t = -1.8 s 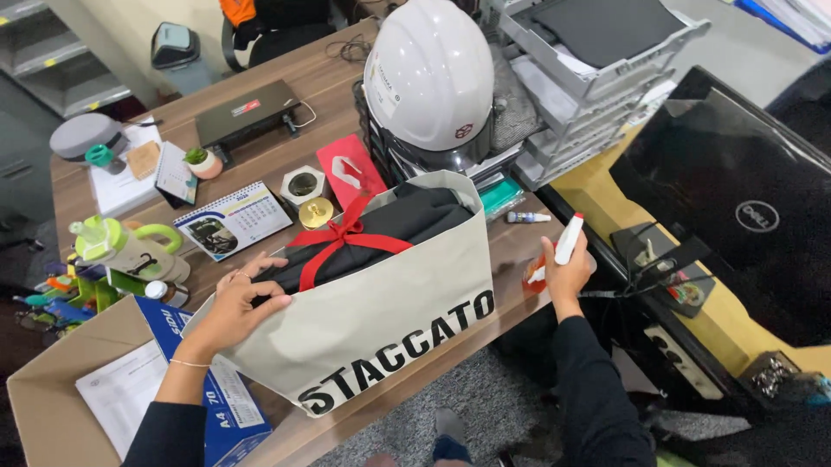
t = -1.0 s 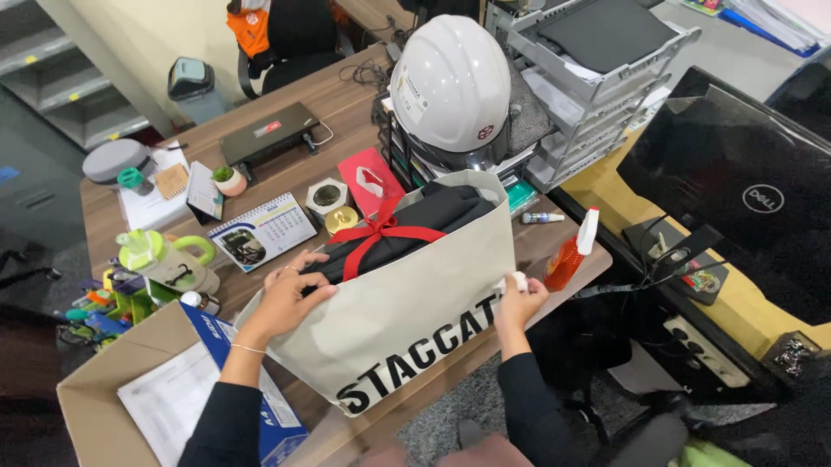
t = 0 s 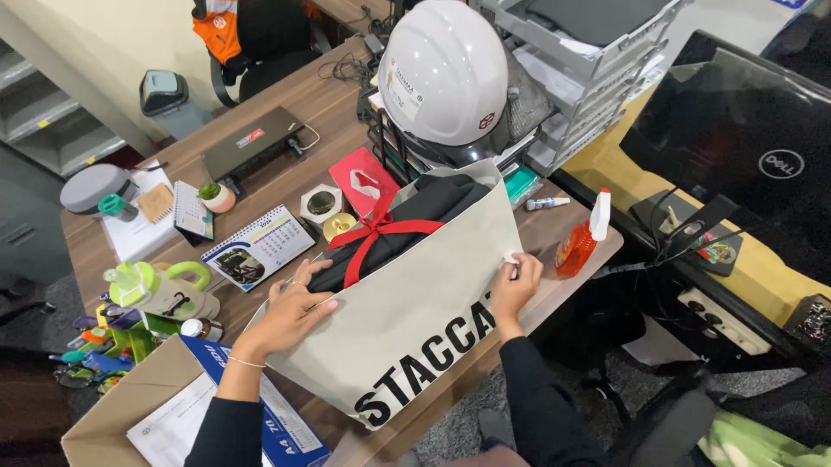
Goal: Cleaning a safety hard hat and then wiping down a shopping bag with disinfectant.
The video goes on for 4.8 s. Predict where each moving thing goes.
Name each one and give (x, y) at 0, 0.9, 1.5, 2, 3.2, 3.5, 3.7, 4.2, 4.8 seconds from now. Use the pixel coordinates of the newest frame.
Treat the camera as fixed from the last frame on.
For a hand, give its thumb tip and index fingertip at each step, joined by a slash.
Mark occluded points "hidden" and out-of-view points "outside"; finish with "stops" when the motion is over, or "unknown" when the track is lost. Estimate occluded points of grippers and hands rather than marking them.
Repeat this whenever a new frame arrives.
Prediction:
crumpled white tissue: (512, 261) (441, 345) (481, 319) (485, 299) (506, 212) (405, 290) (486, 207) (487, 191) (511, 172)
left hand: (334, 305)/(334, 314) (333, 300)/(328, 313) (330, 298)/(327, 311) (331, 298)/(328, 311) (338, 300)/(337, 314) (339, 299)/(339, 313) (340, 299)/(342, 311) (345, 307)/(345, 318) (360, 324)/(353, 336)
right hand: (511, 263)/(514, 255) (446, 343)/(446, 341) (487, 316)/(490, 315) (486, 303)/(488, 301) (500, 215)/(504, 206) (418, 286)/(417, 280) (486, 214)/(489, 206) (487, 199)/(490, 190) (513, 179)/(516, 170)

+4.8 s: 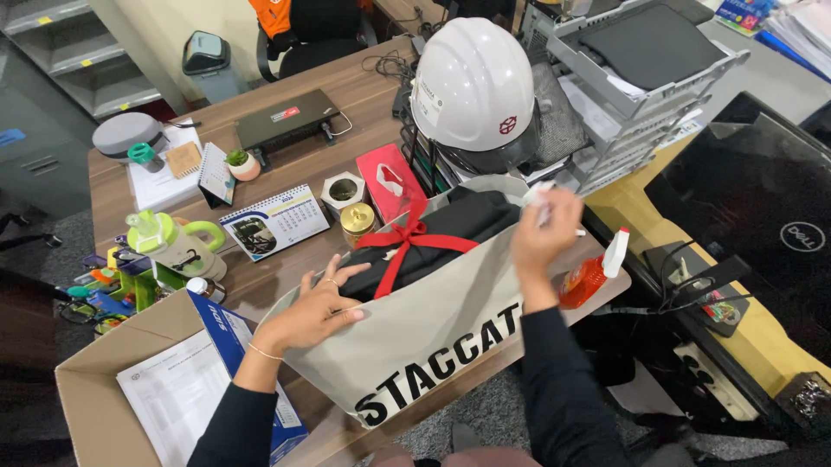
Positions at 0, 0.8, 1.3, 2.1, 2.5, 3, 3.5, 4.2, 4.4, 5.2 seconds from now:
white STACCATO shopping bag with red ribbon: (415, 296) (421, 296) (407, 299) (413, 300) (413, 302) (399, 319) (396, 311) stops
crumpled white tissue: (536, 196) (410, 293) (358, 311) (297, 383) (296, 371) (317, 394) (313, 420) (318, 411) (300, 401) (303, 409)
left hand: (361, 317)/(351, 327) (355, 318)/(338, 330) (342, 315)/(344, 322) (357, 319)/(359, 326) (352, 316)/(362, 283) (311, 335)/(332, 334) (287, 415)/(284, 405) stops
right hand: (537, 203)/(541, 195) (419, 296)/(417, 289) (364, 324)/(361, 317) (309, 394)/(295, 383) (303, 389)/(290, 376) (322, 407)/(313, 397) (318, 427)/(310, 422) (322, 420)/(319, 415) (305, 409)/(302, 404) (311, 418)/(307, 411)

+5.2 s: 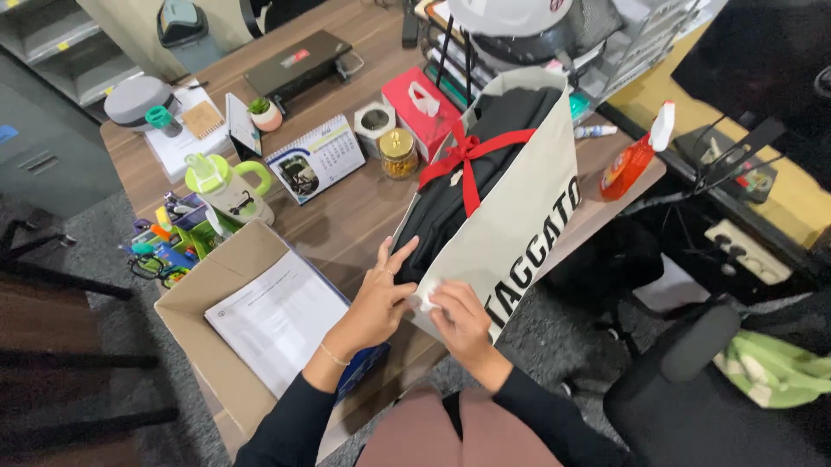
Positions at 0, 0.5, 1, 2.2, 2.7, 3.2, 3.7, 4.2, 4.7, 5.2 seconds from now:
white STACCATO shopping bag with red ribbon: (496, 201) (492, 210) (495, 204) (505, 220) (507, 231) (502, 230) (501, 222) (499, 218) (494, 220) (488, 213)
crumpled white tissue: (427, 297) (432, 302) (425, 280) (468, 334) (471, 331) (526, 279) (527, 245) (532, 201) (537, 152) (492, 294)
left hand: (406, 309)/(412, 302) (409, 311)/(413, 300) (412, 313)/(412, 303) (414, 309)/(410, 301) (425, 297)/(404, 304) (420, 295)/(392, 308) (420, 294)/(399, 303) (424, 294)/(409, 299) (423, 296)/(396, 307) (420, 293)/(403, 295)
right hand: (434, 305)/(434, 296) (434, 309)/(435, 302) (429, 286)/(430, 279) (465, 335)/(467, 332) (468, 339)/(467, 333) (530, 287)/(527, 284) (523, 255)/(520, 250) (530, 213)/(531, 204) (542, 155)/(539, 148) (499, 307)/(489, 296)

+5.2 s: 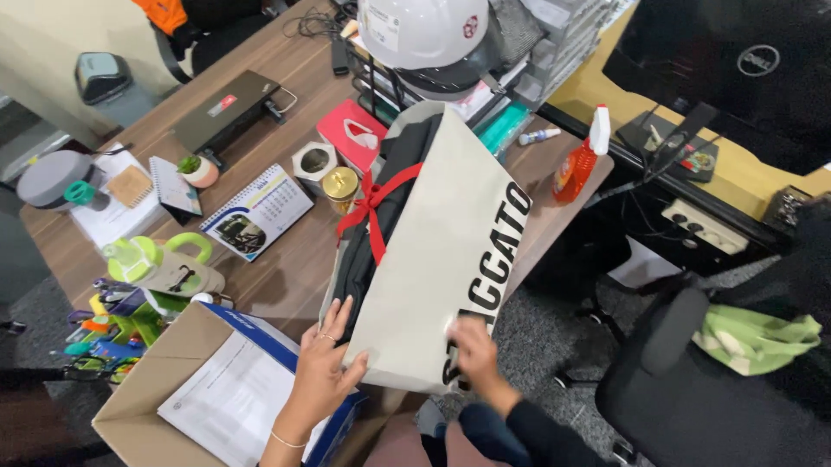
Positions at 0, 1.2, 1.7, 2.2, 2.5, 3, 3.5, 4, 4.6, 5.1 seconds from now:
white STACCATO shopping bag with red ribbon: (426, 253) (427, 249) (431, 247) (429, 244) (431, 245) (452, 257) (451, 266) (486, 246) (479, 248) (454, 239)
crumpled white tissue: (453, 326) (518, 210) (466, 359) (448, 378) (473, 377) (427, 403) (421, 406) (410, 398) (434, 369) (461, 387)
left hand: (365, 357)/(348, 361) (357, 363)/(351, 346) (356, 358)/(349, 334) (354, 354)/(348, 342) (369, 364)/(343, 372) (439, 378)/(429, 362) (458, 375)/(443, 357) (466, 356)/(478, 348) (473, 372)/(473, 344) (461, 357)/(458, 336)
right hand: (462, 337)/(450, 329) (519, 219)/(511, 211) (481, 370)/(468, 360) (456, 394)/(445, 383) (477, 380)/(470, 370) (445, 415)/(433, 399) (437, 419)/(426, 404) (427, 415)/(420, 390) (441, 403)/(447, 389) (468, 409)/(469, 396)

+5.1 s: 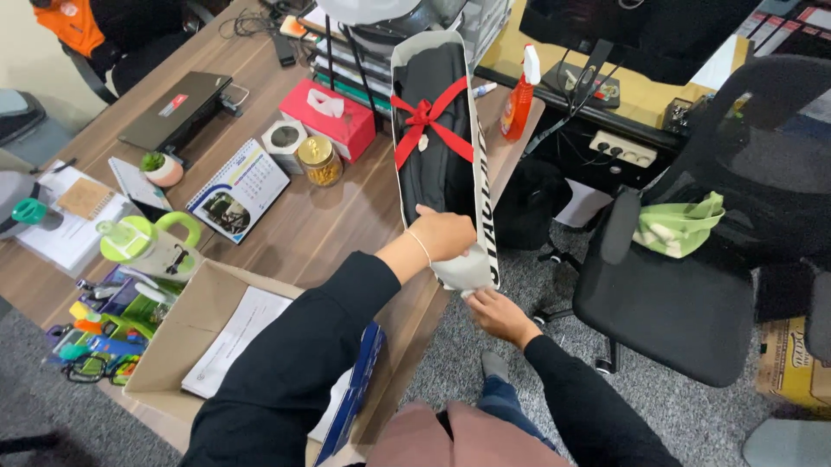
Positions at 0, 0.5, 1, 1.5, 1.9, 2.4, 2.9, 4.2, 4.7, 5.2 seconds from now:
white STACCATO shopping bag with red ribbon: (439, 156) (443, 167) (429, 159) (433, 145) (450, 133) (450, 179) (501, 249) (513, 343) (478, 361) (466, 361)
crumpled white tissue: (467, 294) (491, 271) (472, 217) (460, 236) (487, 151) (488, 150) (488, 150) (488, 150) (488, 150) hidden
left hand: (465, 256)/(458, 242) (412, 268)/(405, 268) (411, 238)/(398, 230) (435, 196)/(419, 193) (449, 168)/(431, 166) (413, 186)/(399, 180) (454, 249)/(442, 255) (492, 375)/(487, 375) (472, 373)/(458, 361) (441, 372)/(439, 375)
right hand: (477, 314)/(475, 304) (496, 274)/(495, 269) (479, 222)/(476, 216) (468, 235)/(459, 235) (491, 147)/(486, 134) (473, 152)/(496, 126) (552, 228)/(534, 199) (534, 335)/(532, 309) (501, 365)/(497, 341) (484, 371)/(485, 347)

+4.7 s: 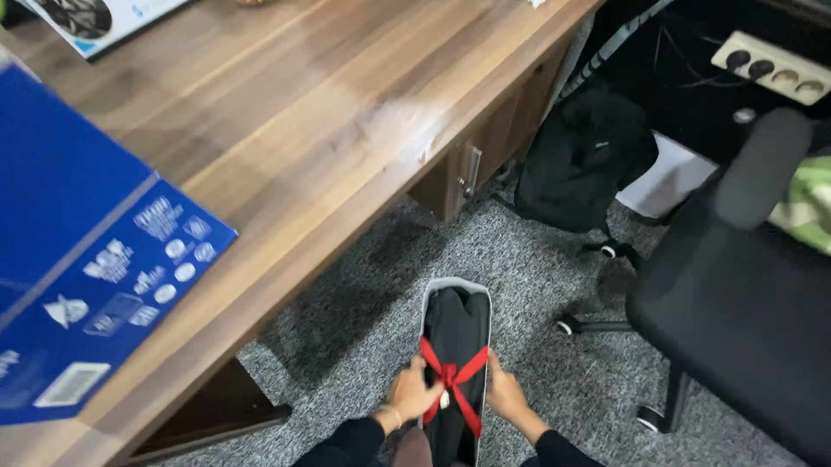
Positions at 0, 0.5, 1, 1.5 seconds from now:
white STACCATO shopping bag with red ribbon: (454, 370) (439, 365) (310, 372) (282, 376)
left hand: (439, 387)/(423, 362) (401, 372)/(397, 376) (264, 357)/(262, 361) (256, 356)/(237, 345)
right hand: (490, 383)/(492, 347) (460, 388)/(470, 351) (324, 343)/(317, 319) (303, 377)/(309, 369)

